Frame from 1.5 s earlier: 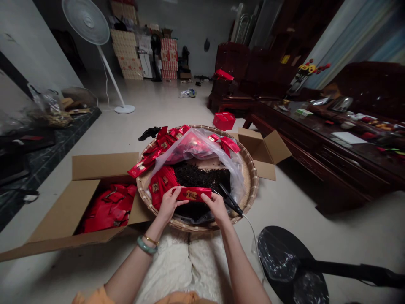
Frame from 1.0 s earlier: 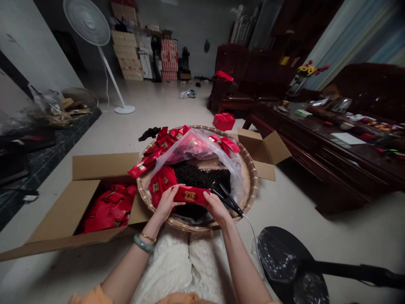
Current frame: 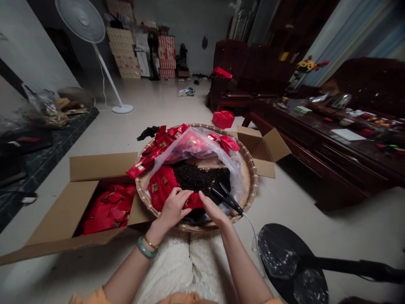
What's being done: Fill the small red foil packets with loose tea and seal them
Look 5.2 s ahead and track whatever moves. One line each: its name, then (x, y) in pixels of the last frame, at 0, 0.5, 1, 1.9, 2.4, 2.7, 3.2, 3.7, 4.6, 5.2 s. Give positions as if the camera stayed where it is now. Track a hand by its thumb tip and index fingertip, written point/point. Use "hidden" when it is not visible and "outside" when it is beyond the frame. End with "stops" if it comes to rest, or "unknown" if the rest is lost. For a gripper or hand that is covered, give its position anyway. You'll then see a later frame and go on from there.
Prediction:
red foil tea packet: (192, 201) (186, 199) (183, 196) (185, 193) (184, 192) (183, 191) (184, 192) (187, 192) (191, 188) (189, 189)
handful of loose dark tea: hidden hidden hidden (199, 195) (199, 194) (196, 195) (204, 190) (210, 183) (199, 182) hidden
left hand: (190, 208)/(195, 192) (183, 205)/(186, 192) (183, 202)/(182, 189) (186, 198)/(183, 186) (185, 197)/(181, 186) (185, 197)/(181, 185) (186, 197)/(182, 186) (188, 197)/(185, 186) (193, 193)/(190, 182) (193, 192)/(187, 182)
right hand: (200, 191)/(187, 198) (215, 187)/(198, 193) (198, 197)/(205, 189) (193, 201)/(201, 189) (196, 200)/(197, 189) (194, 202)/(195, 189) (205, 185)/(206, 181) (217, 175)/(210, 176) (211, 171)/(198, 169) (206, 175)/(205, 167)

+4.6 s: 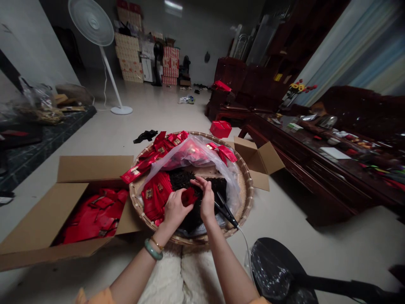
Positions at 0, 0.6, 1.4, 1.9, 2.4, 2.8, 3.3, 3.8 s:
left hand: (190, 202)/(187, 191) (189, 201)/(185, 190) (189, 203)/(184, 193) (188, 204)/(182, 193) (188, 204)/(180, 192) (183, 204)/(183, 199) (190, 204)/(187, 195) (188, 208)/(187, 204)
right hand: (210, 181)/(198, 178) (205, 185)/(204, 176) (196, 192)/(193, 188) (186, 198)/(186, 188) (192, 202)/(190, 197) (194, 203)/(190, 202) (197, 194)/(194, 191) (192, 202)/(190, 201)

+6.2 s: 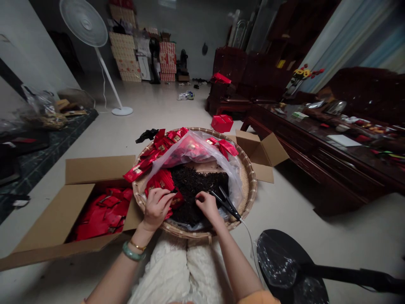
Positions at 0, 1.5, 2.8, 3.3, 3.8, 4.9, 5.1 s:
red foil tea packet: (177, 198) (187, 198) (188, 199) (191, 199) (194, 197) (194, 216) (192, 210)
left hand: (171, 197)/(177, 195) (184, 198)/(187, 199) (142, 217)/(144, 219) unknown
right hand: (198, 201)/(195, 200) (205, 192)/(204, 190) (192, 193)/(190, 194) (195, 191)/(193, 192) (202, 187)/(200, 187) (196, 192)/(195, 191) (203, 189)/(198, 191)

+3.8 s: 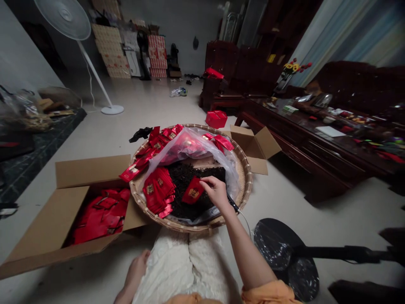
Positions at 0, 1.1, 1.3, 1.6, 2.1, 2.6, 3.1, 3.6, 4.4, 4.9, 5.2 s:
red foil tea packet: (193, 192) (194, 210) (192, 205) (188, 202) (190, 200) (191, 204) (190, 206) (189, 203) (188, 196) (192, 193) (192, 195)
left hand: (151, 253)/(152, 257) (206, 211)/(203, 204) (203, 211)/(199, 203) (195, 210)/(191, 203) (196, 208)/(194, 200) (197, 212)/(196, 203) (197, 218)/(198, 207) (195, 213)/(193, 203) (196, 203)/(191, 197) (195, 206)/(189, 203) (188, 192)/(191, 200)
right hand: (201, 182)/(199, 182) (195, 187)/(194, 186) (202, 183)/(197, 186) (198, 189)/(194, 187) (197, 191)/(195, 187) (197, 194)/(198, 199) (197, 214)/(195, 210) (196, 210)/(191, 203) (194, 185)/(193, 179) (194, 179)/(201, 184) (193, 182)/(198, 185)

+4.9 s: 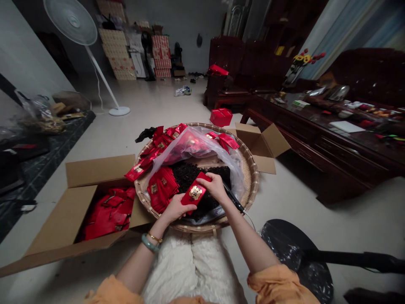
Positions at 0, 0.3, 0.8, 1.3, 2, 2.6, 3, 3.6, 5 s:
red foil tea packet: (194, 193) (195, 195) (191, 200) (188, 200) (197, 203) (193, 201) (190, 197) (187, 198) (189, 206)
black handheld heat sealer: (234, 199) (234, 199) (234, 199) (234, 199) (234, 199) hidden hidden hidden (220, 191)
left hand: (197, 206)/(192, 203) (190, 192)/(194, 200) (200, 200)/(197, 196) (194, 204)/(194, 195) (194, 210)/(199, 192) (195, 208)/(195, 191) (196, 203)/(193, 192) (193, 204)/(191, 197) (188, 188)/(197, 197)
right hand: (197, 179)/(204, 184) (195, 182)/(201, 185) (192, 184)/(194, 188) (199, 196)/(195, 197) (200, 206)/(202, 207) (204, 193)/(202, 195) (201, 190)/(197, 185) (203, 187)/(201, 188) (223, 197)/(226, 184)

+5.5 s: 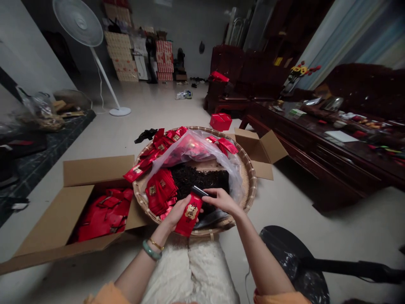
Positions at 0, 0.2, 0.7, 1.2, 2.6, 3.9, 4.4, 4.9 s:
red foil tea packet: (189, 215) (187, 215) (186, 214) (186, 212) (185, 215) (188, 217) (201, 175) (173, 135)
black handheld heat sealer: (204, 194) (201, 194) (200, 193) (203, 193) (200, 196) (227, 198) (227, 198) hidden
left hand: (191, 195)/(199, 201) (190, 195)/(199, 205) (187, 193)/(197, 208) (187, 193)/(196, 207) (188, 193)/(197, 206) (192, 190)/(191, 194) (176, 184)/(182, 182) (172, 190)/(175, 182)
right hand: (202, 199)/(199, 192) (199, 198)/(197, 194) (198, 197)/(196, 193) (202, 196)/(199, 193) (199, 199)/(196, 197) (194, 193)/(195, 197) (218, 170)/(219, 172) (205, 168)/(202, 165)

